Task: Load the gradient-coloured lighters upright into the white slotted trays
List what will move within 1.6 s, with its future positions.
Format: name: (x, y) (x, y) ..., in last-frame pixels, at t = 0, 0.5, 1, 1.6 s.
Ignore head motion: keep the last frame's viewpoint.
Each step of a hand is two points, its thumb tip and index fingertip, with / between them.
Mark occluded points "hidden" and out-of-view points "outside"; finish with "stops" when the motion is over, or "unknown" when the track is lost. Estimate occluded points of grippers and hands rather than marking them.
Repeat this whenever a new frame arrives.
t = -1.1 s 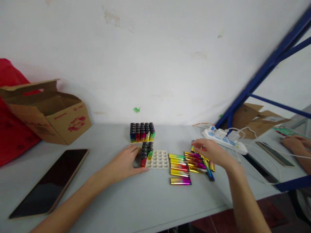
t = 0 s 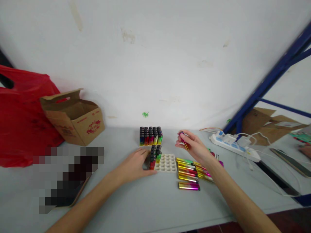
magenta-gold gradient lighter: (184, 142) (177, 147) (173, 148) (161, 159)
right hand: (181, 136)/(180, 136) (173, 136)/(176, 151) (171, 138)/(169, 152) (159, 161)/(162, 160)

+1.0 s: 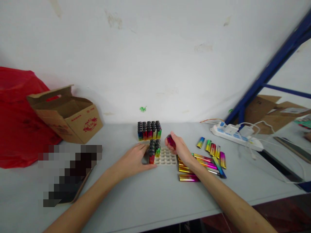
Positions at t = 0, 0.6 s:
magenta-gold gradient lighter: (171, 141) (159, 153)
right hand: (169, 131)/(168, 146) (157, 154)/(161, 154)

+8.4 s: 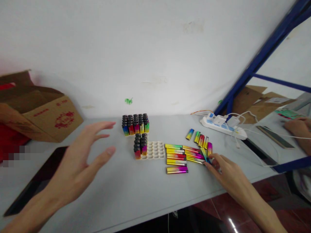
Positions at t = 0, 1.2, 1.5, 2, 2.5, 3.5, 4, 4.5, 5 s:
blue-gold gradient lighter: (206, 157) (166, 122) (166, 131) (161, 135) (160, 137) (147, 147) (144, 149) (139, 151) (139, 151)
blue-gold gradient lighter: (190, 134) (190, 134) (190, 134) (190, 134) (190, 134) (190, 134) (190, 134) (189, 134) (176, 125)
left hand: (114, 148)/(115, 127) (141, 157)/(139, 128) (142, 155)/(140, 135) stops
right hand: (206, 160)/(205, 158) (164, 112)/(160, 119) (161, 122)/(166, 135) (156, 126)/(160, 140) (156, 127)/(151, 135) (143, 154)/(143, 148) (141, 153)/(150, 153) (188, 127)/(192, 126) (171, 125)/(171, 126)

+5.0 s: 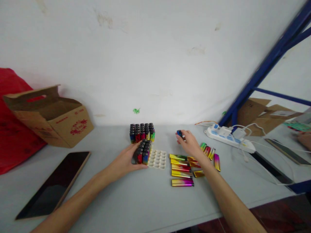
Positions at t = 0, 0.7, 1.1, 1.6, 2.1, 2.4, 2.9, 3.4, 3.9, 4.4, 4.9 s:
blue-gold gradient lighter: (181, 135) (170, 145) (168, 146) (165, 141) (156, 147) stops
green-gold gradient lighter: (203, 147) (203, 147) (203, 147) (203, 147) (203, 147) (203, 147) (203, 147) (193, 138) (196, 142) (181, 140) (174, 136)
right hand: (176, 135)/(176, 136) (166, 137)/(170, 150) (165, 137)/(169, 151) (166, 135)/(161, 141) (157, 146)/(158, 143) (155, 153)/(154, 150) (195, 136)/(197, 135) (194, 138)/(190, 133) (197, 141)/(193, 136) (176, 141)/(178, 140) (172, 132)/(173, 134)

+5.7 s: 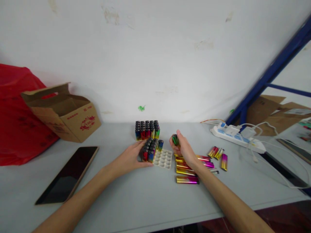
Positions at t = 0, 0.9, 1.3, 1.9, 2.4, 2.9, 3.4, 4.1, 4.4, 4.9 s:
green-gold gradient lighter: (175, 140) (161, 148) stops
red-gold gradient lighter: (203, 158) (203, 158) (203, 158) (201, 157) (192, 137) (176, 135) (175, 142) (174, 144) (171, 145) (163, 149)
right hand: (175, 130)/(172, 145) (159, 148)/(165, 149) (159, 149)/(165, 150) (203, 156)/(200, 156) (192, 136)/(193, 138) (176, 126)/(173, 130) (171, 134)/(176, 147) (170, 133)/(173, 149) (168, 136)/(165, 143) (162, 146)/(164, 148)

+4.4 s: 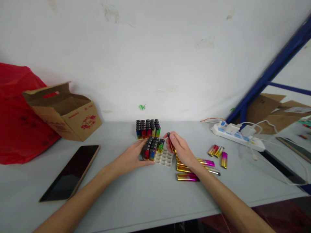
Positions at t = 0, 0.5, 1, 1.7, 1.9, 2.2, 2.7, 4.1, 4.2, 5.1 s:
red-gold gradient lighter: (171, 144) (164, 147) (160, 149) (159, 150) (159, 150) (159, 150) (159, 150) hidden hidden hidden
magenta-gold gradient lighter: (206, 162) (206, 162) (206, 162) (204, 161) (203, 156) (195, 133) (173, 131) (168, 150) (164, 152) (159, 152)
right hand: (169, 135)/(166, 142) (162, 144)/(165, 146) (157, 153)/(165, 154) (205, 161)/(204, 160) (205, 156)/(206, 157) (197, 131)/(196, 129) (168, 127)/(170, 136) (159, 150)/(167, 154) (157, 151)/(164, 154) (155, 157)/(165, 158)

